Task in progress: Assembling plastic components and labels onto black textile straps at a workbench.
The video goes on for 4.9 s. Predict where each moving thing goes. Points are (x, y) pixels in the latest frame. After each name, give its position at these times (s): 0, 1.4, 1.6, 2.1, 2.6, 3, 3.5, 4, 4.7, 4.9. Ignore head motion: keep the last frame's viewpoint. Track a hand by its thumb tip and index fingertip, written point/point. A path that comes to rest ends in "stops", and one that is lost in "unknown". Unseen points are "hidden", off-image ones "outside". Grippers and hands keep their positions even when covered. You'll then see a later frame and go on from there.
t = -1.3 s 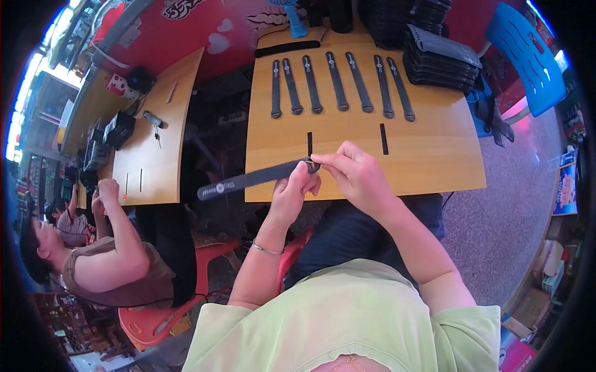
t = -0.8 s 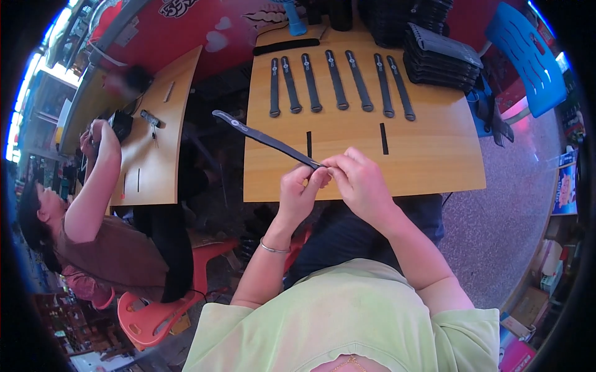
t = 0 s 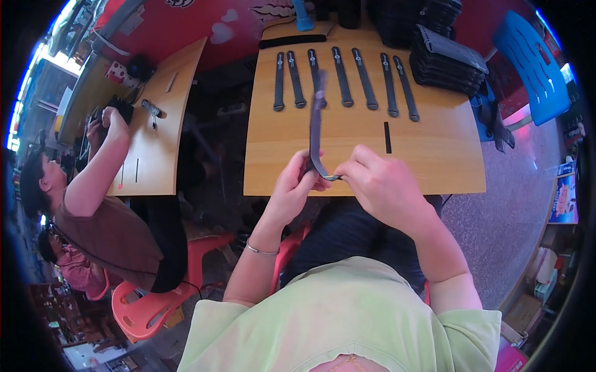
black strap with white logo: (316, 130) (325, 156) (304, 139) (300, 136) (312, 134) (318, 131) (282, 161) (275, 168) (286, 179) (288, 181)
black strap with white logo: hidden (500, 127) (464, 128) (446, 130) (444, 136) stops
thin wooden pick: hidden hidden hidden hidden hidden (380, 180) (365, 179) (348, 179) (347, 176) (346, 172)
left hand: (318, 165)/(325, 155) (298, 190)/(317, 205) (293, 169)/(318, 178) (300, 164)/(322, 161) (322, 164)/(338, 154) (334, 164)/(348, 151) (326, 168)/(331, 162) (328, 165)/(330, 158) (333, 165)/(328, 154) (332, 165)/(324, 153)
right hand: (357, 176)/(351, 171) (535, 126)/(535, 119) (473, 142)/(473, 133) (437, 162)/(439, 158) (430, 164)/(438, 149) (362, 187)/(369, 159) (368, 177)/(362, 159) (360, 186)/(360, 175) (361, 184)/(362, 175) (359, 179)/(361, 172)

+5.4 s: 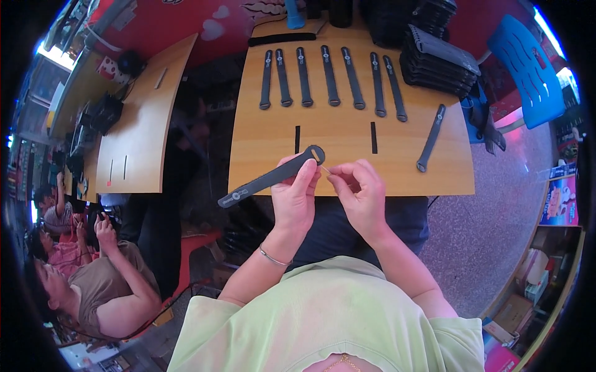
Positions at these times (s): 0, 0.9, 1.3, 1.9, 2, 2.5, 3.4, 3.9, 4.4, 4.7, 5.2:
black strap with white logo: (272, 178) (277, 189) (276, 191) (284, 209) (284, 210) (257, 181) (286, 136) (295, 131) (293, 127) (274, 143) (306, 137)
thin wooden pick: (326, 170) (320, 167) (323, 166) (327, 165) hidden hidden hidden hidden hidden (331, 157) (353, 181)
left hand: (313, 161)/(305, 153) (315, 164)/(301, 160) (317, 163)/(314, 165) (328, 168)/(330, 174) (329, 168)/(331, 173) (318, 168)/(316, 183) (336, 174)/(331, 176) (334, 177)/(326, 179) (336, 172)/(327, 175) (329, 179)/(320, 185) (342, 181)/(339, 160)
right hand: (336, 175)/(337, 170) (328, 167)/(326, 165) (331, 169)/(333, 161) (338, 169)/(337, 149) (341, 167)/(336, 152) (342, 173)/(330, 164) (345, 175)/(345, 171) (348, 175)/(345, 172) (348, 172)/(346, 171) (351, 155)/(352, 152) (369, 186)/(369, 182)

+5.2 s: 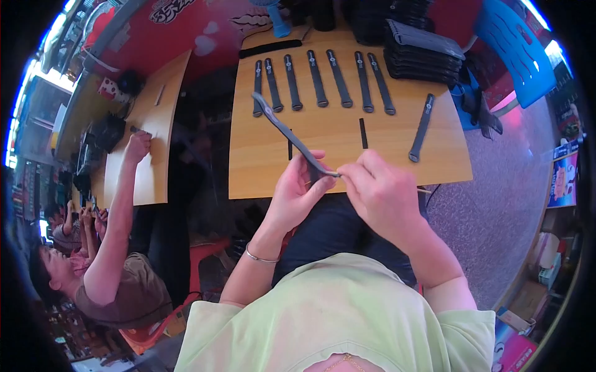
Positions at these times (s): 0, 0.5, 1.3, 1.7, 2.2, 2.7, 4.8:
black strap with white logo: (292, 138) (309, 147) (351, 129) (369, 129) (380, 170) (337, 153) (329, 131)
black strap with white logo: hidden hidden hidden hidden (477, 124) (441, 138) (424, 118)
left hand: (331, 177)/(328, 157) (337, 170)/(346, 150) (362, 149)/(377, 136) (384, 159)/(387, 155) (339, 179)/(341, 186) (317, 173)/(320, 170) (293, 130)/(290, 126)
right hand: (355, 178)/(354, 174) (412, 175)/(409, 169) (399, 134)/(397, 106) (390, 153)/(380, 135) (511, 120)/(497, 112) (450, 164)/(441, 144) (369, 121)/(374, 118)

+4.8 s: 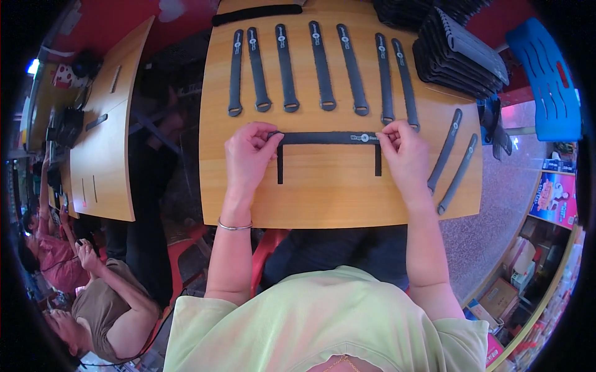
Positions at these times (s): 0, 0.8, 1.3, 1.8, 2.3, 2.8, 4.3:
black strap with white logo: (446, 151) (441, 151) (411, 180) (368, 167) (331, 149) (326, 143) (328, 142)
left hand: (282, 135)/(277, 129) (348, 179)/(349, 164) (374, 202)/(373, 175) (303, 181)/(305, 170) (272, 145)/(273, 136) (270, 140)/(267, 135) (271, 141)/(268, 139)
right hand: (383, 134)/(390, 131) (449, 126)/(464, 119) (435, 159)/(429, 151) (400, 156)/(397, 148) (393, 143)/(385, 135) (387, 142)/(388, 133) (382, 142)/(392, 139)

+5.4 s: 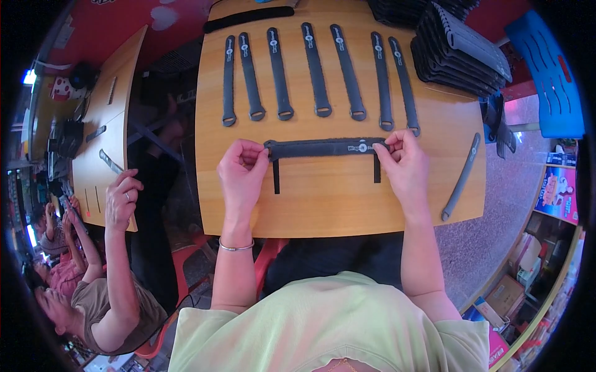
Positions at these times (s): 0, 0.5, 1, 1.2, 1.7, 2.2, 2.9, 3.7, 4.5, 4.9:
black strap with white logo: (463, 178) (463, 178) (463, 178) (463, 178) (463, 178) (463, 178) (458, 169) (366, 202) (331, 170) (325, 158)
right hand: (379, 145)/(391, 143) (379, 144)/(397, 139) (379, 144)/(396, 139) (379, 144)/(396, 139) (379, 144)/(397, 139) (379, 143)/(396, 138) (460, 173)/(476, 162) (405, 189)/(403, 181) (398, 162)/(394, 152) (394, 154)/(392, 146)

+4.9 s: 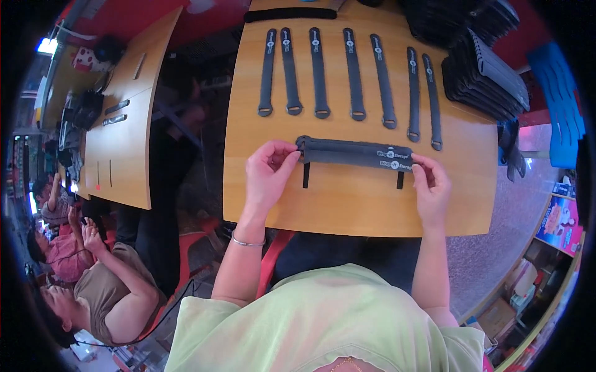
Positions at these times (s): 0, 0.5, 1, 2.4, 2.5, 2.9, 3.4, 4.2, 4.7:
left hand: (298, 151)/(297, 148) (299, 150)/(296, 147) (299, 149)/(298, 146) (296, 148)/(294, 146) (296, 148)/(294, 146) (296, 148)/(294, 146) (297, 149)/(294, 147) (363, 195)/(370, 162) (270, 90)/(244, 75)
right hand: (416, 164)/(415, 155) (416, 164)/(424, 165) (413, 162)/(424, 165) (410, 156)/(420, 163) (409, 155)/(420, 162) (408, 156)/(420, 162) (407, 157)/(420, 161) (422, 156)/(422, 151) (421, 153)/(416, 153)

